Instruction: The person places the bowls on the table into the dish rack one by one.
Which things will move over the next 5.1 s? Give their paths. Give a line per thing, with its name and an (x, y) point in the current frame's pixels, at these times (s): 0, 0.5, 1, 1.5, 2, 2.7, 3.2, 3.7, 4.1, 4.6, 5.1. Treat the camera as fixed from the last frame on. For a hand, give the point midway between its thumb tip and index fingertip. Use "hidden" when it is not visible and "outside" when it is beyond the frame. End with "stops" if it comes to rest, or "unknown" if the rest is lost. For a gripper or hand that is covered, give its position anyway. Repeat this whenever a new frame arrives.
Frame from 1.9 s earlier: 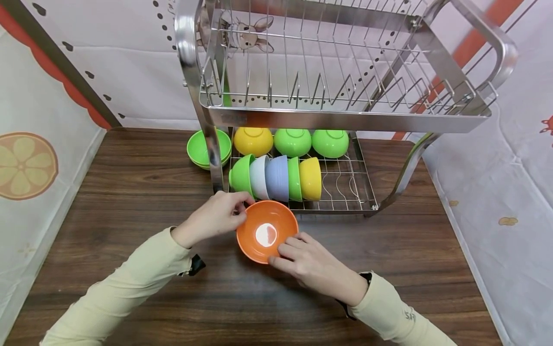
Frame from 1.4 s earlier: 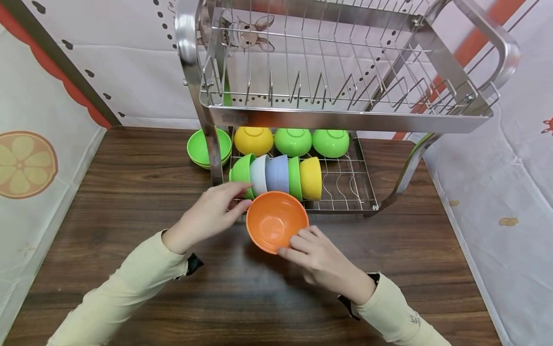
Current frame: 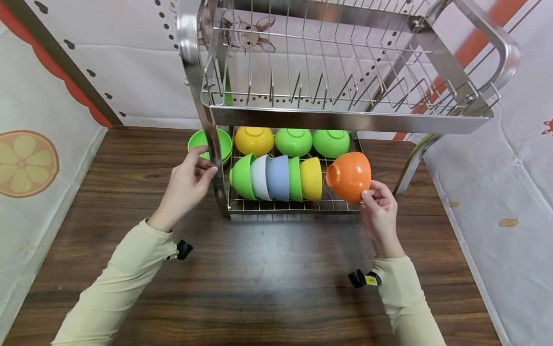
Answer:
orange bowl: (349, 177) (338, 179) (337, 180) (333, 179) (327, 179) stops
left hand: (209, 158) (208, 158) (208, 158) (209, 158) (208, 158) (209, 158) (209, 159) (209, 160) (209, 159) (200, 149) (187, 132)
right hand: (361, 187) (347, 184) (345, 184) (338, 183) (328, 186) (330, 185) (390, 174) (410, 171) stops

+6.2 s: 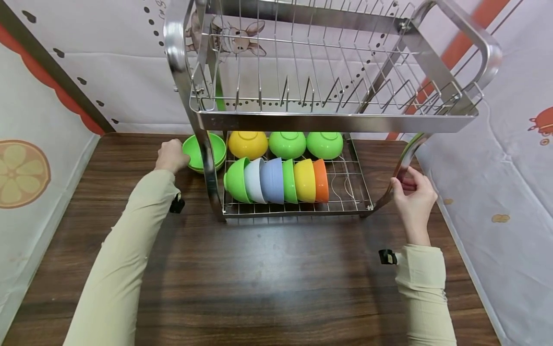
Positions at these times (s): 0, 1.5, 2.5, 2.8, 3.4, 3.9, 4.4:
green bowl: (204, 151) (167, 161) (156, 207) (165, 217) (215, 240) (242, 243) (257, 245)
left hand: (177, 156) (137, 147) (132, 185) (144, 195) (194, 217) (220, 222) (235, 225)

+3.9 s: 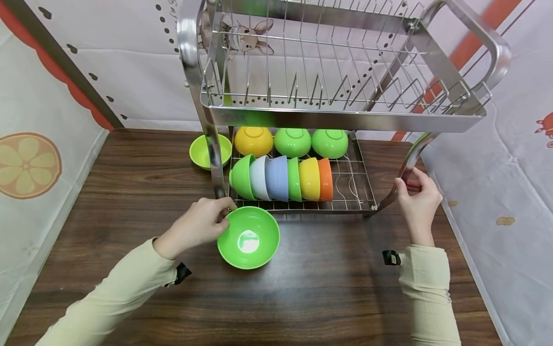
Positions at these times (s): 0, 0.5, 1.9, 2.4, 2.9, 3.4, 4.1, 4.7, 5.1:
green bowl: (248, 237) (262, 240) (270, 234) (273, 231) (291, 215) (324, 192) (355, 173) (350, 177) (344, 179)
left hand: (226, 218) (240, 220) (249, 216) (254, 209) (219, 168) (210, 162) stops
right hand: (403, 173) (404, 173) (277, 263) (281, 261) (296, 245) (327, 220) (366, 189) (359, 184) (350, 186)

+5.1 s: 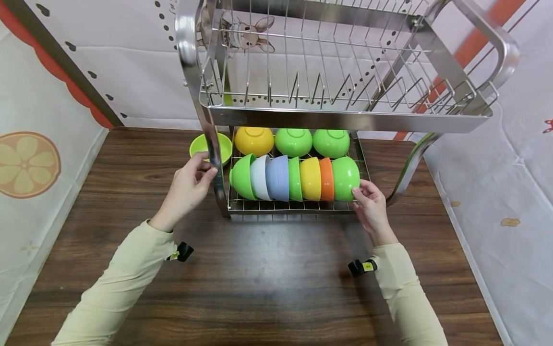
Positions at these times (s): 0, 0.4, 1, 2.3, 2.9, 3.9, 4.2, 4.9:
left hand: (211, 164) (211, 164) (211, 164) (212, 164) (211, 163) (183, 142) (184, 148) (184, 152)
right hand: (351, 186) (346, 187) (343, 189) (410, 174) (401, 180) stops

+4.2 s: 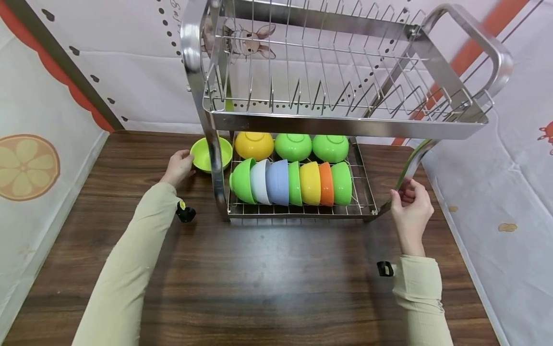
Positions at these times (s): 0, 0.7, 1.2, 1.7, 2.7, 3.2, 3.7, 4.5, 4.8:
lime yellow-green bowl: (211, 155) (210, 155) (195, 163) (180, 183) (205, 237) (237, 237) (262, 236) (272, 234) (274, 234)
left hand: (185, 151) (185, 155) (170, 155) (158, 167) (192, 212) (218, 215) (242, 216) (254, 213) (255, 213)
right hand: (399, 185) (399, 184) (399, 184) (399, 184) (399, 184) (398, 185) (387, 187) (274, 261) (274, 263)

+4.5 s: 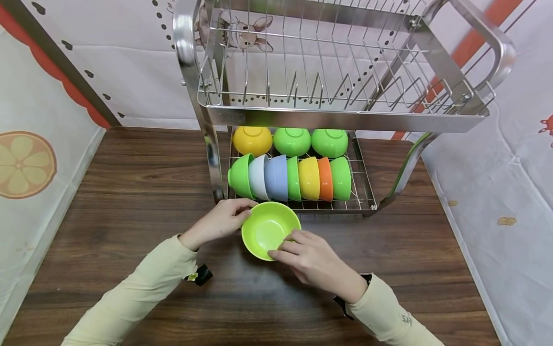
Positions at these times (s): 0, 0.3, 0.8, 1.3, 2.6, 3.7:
lime yellow-green bowl: (270, 231) (272, 230) (276, 225) (314, 206) (374, 179) (357, 178)
left hand: (252, 210) (253, 209) (253, 199) (207, 168) (205, 163) (205, 163)
right hand: (273, 258) (273, 260) (280, 253) (313, 233) (383, 190) (359, 182)

